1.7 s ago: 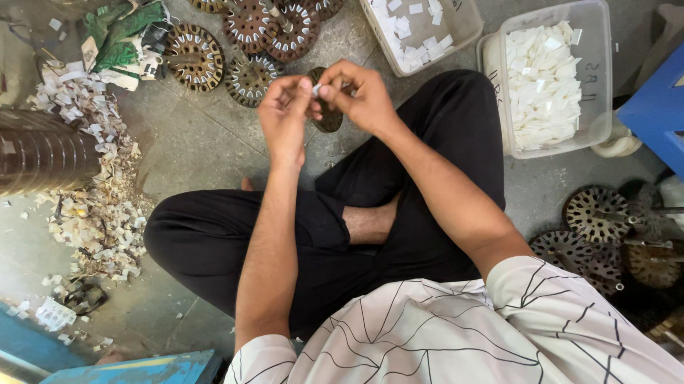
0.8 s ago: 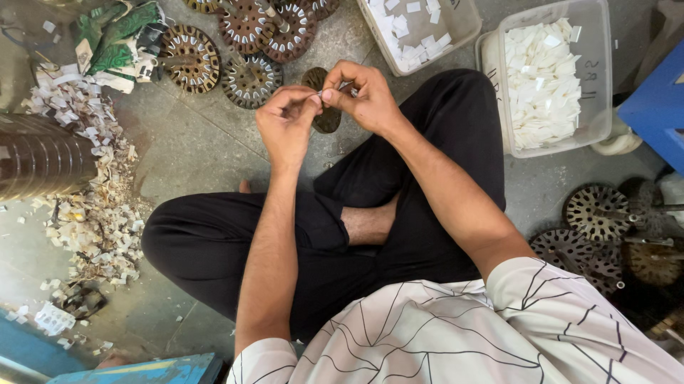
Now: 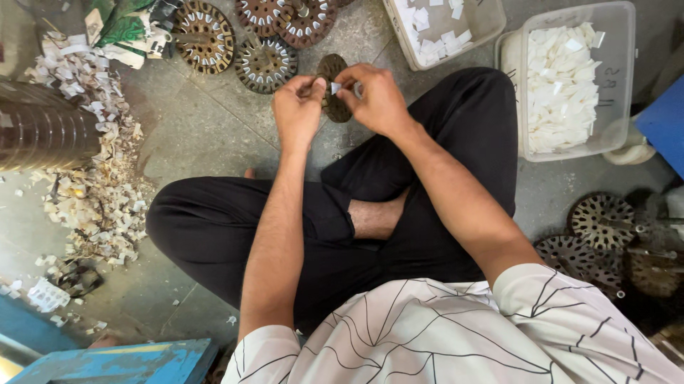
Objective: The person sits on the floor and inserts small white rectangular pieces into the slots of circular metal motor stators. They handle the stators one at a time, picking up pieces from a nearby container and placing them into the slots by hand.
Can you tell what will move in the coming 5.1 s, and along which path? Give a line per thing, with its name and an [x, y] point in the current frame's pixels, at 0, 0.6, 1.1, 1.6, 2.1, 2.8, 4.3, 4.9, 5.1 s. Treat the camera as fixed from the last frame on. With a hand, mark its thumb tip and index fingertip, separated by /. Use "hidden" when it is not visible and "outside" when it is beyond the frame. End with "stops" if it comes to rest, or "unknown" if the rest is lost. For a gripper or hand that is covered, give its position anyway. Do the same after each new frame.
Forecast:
dark slotted metal stator: [335, 89] [336, 87] [335, 87] [340, 88] [338, 91] [349, 89] [342, 93] stops
left hand: [322, 79]/[318, 78] [323, 77]/[324, 78] [325, 76]/[324, 79] [322, 95]/[324, 78] [320, 99]/[322, 80] [344, 91]/[345, 76] [360, 93]/[359, 86] [340, 79]/[339, 66] [340, 79]/[340, 66]
right hand: [341, 93]/[339, 80] [339, 92]/[334, 80] [338, 91]/[337, 79] [341, 92]/[342, 83] [341, 93]/[340, 86] [363, 91]/[361, 83] [375, 47]/[343, 72] [351, 77]/[352, 70] [346, 85]/[351, 78]

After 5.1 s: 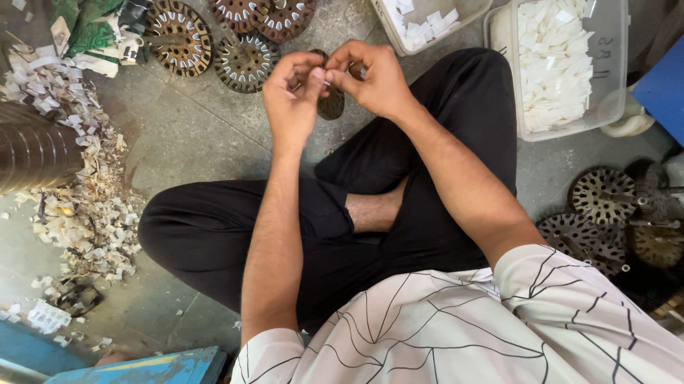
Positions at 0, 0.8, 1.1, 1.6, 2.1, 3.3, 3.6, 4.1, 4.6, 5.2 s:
small white insulation piece: [326, 82] [326, 66] [330, 75] [324, 65] hidden hidden hidden hidden hidden hidden
left hand: [320, 70]/[319, 57] [322, 70]/[320, 62] [325, 79]/[325, 77] [307, 68]/[298, 64] [308, 72]/[311, 78] [309, 74]/[310, 72] [316, 95]/[316, 75] [321, 90]/[320, 72] [322, 87]/[320, 73] [301, 89]/[301, 64]
right hand: [327, 76]/[331, 68] [331, 65]/[333, 58] [329, 73]/[334, 71] [330, 70]/[328, 57] [327, 83]/[321, 74] [329, 82]/[328, 74] [333, 84]/[330, 76] [340, 85]/[337, 77] [340, 89]/[339, 81] [325, 58]/[321, 64]

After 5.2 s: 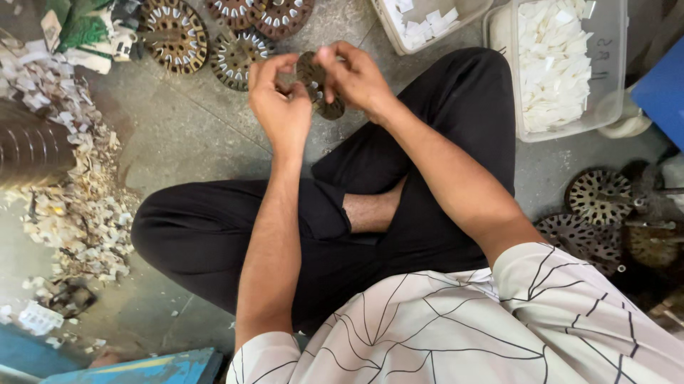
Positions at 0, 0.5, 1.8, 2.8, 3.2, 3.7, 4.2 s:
small white insulation piece: hidden hidden [315, 65] [313, 79] [307, 66] [315, 68] [313, 81]
left hand: [297, 88]/[298, 62] [332, 82]/[328, 77] [314, 71]/[312, 63] [302, 78]/[306, 80] [304, 70]/[307, 74] [313, 71]/[312, 72] [309, 81]/[308, 84]
right hand: [322, 56]/[317, 62] [335, 36]/[308, 67] [320, 64]/[322, 58] [315, 84]/[319, 79] [313, 73]/[317, 69] [320, 65]/[324, 64] [317, 79]/[320, 76]

